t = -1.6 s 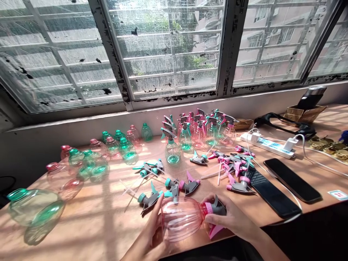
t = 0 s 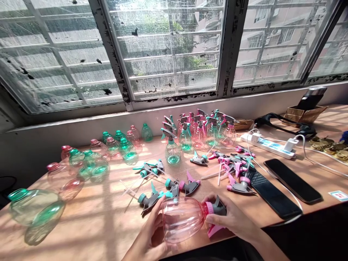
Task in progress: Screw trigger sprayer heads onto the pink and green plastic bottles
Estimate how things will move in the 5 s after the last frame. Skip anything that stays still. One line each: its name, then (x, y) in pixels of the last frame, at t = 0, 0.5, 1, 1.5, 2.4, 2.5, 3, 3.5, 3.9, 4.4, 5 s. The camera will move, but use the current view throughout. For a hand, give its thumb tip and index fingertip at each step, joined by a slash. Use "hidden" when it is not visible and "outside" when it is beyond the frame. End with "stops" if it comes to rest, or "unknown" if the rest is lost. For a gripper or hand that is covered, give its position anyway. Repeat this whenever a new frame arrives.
left hand: (170, 240)/(164, 197) (165, 236)/(165, 198) (169, 237)/(162, 194) (169, 238)/(162, 195) (168, 241)/(163, 198) (166, 237)/(162, 198) (168, 237)/(159, 197) (170, 242)/(162, 197) (170, 249)/(163, 200) (170, 246)/(162, 198) (169, 241)/(162, 198)

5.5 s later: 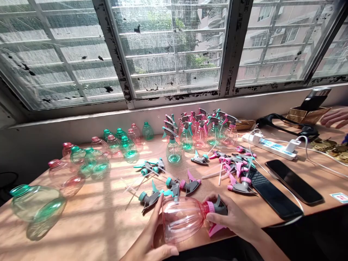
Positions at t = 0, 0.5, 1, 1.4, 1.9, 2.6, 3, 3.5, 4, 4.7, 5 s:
left hand: (173, 248)/(162, 196) (167, 235)/(162, 195) (168, 233)/(163, 195) (171, 239)/(164, 196) (168, 237)/(163, 195) (173, 250)/(163, 196) (170, 239)/(163, 196) (169, 236)/(164, 196) (168, 236)/(164, 197) (171, 242)/(163, 195) (167, 236)/(162, 195)

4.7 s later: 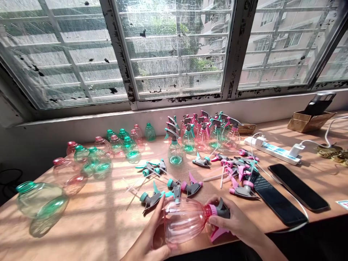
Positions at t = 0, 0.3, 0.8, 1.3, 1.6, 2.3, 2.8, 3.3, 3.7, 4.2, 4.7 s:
left hand: (171, 243)/(164, 195) (168, 237)/(164, 196) (168, 233)/(164, 195) (169, 238)/(163, 196) (170, 242)/(164, 198) (171, 243)/(163, 196) (168, 235)/(163, 195) (167, 232)/(164, 196) (170, 243)/(166, 197) stops

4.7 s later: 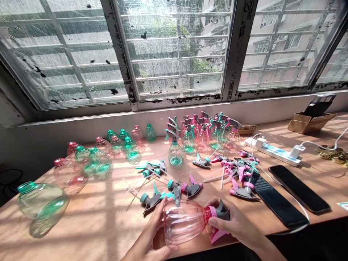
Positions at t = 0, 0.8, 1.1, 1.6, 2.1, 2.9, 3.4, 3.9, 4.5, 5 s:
left hand: (171, 245)/(166, 199) (171, 243)/(163, 197) (170, 240)/(165, 197) (169, 238)/(164, 196) (171, 245)/(165, 197) (173, 247)/(161, 194) (173, 252)/(160, 194) (172, 245)/(164, 197) (173, 252)/(164, 199) (171, 246)/(164, 199)

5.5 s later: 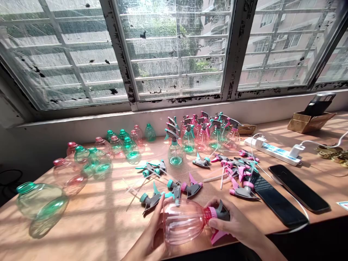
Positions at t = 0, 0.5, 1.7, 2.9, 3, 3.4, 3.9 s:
left hand: (169, 239)/(164, 196) (170, 242)/(164, 197) (172, 249)/(164, 199) (170, 248)/(166, 200) (171, 244)/(165, 199) (170, 242)/(165, 200) (175, 257)/(163, 196)

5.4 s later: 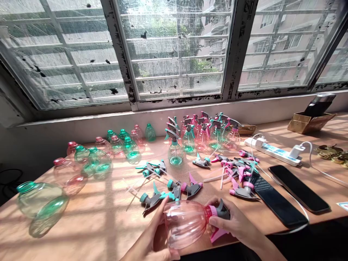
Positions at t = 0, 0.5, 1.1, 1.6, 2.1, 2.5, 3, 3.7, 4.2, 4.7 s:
left hand: (174, 253)/(166, 198) (174, 251)/(166, 198) (173, 249)/(164, 197) (170, 239)/(165, 199) (171, 242)/(166, 198) (169, 240)/(166, 198) (169, 237)/(165, 196) (171, 239)/(164, 197) (172, 241)/(166, 197) (171, 243)/(165, 199)

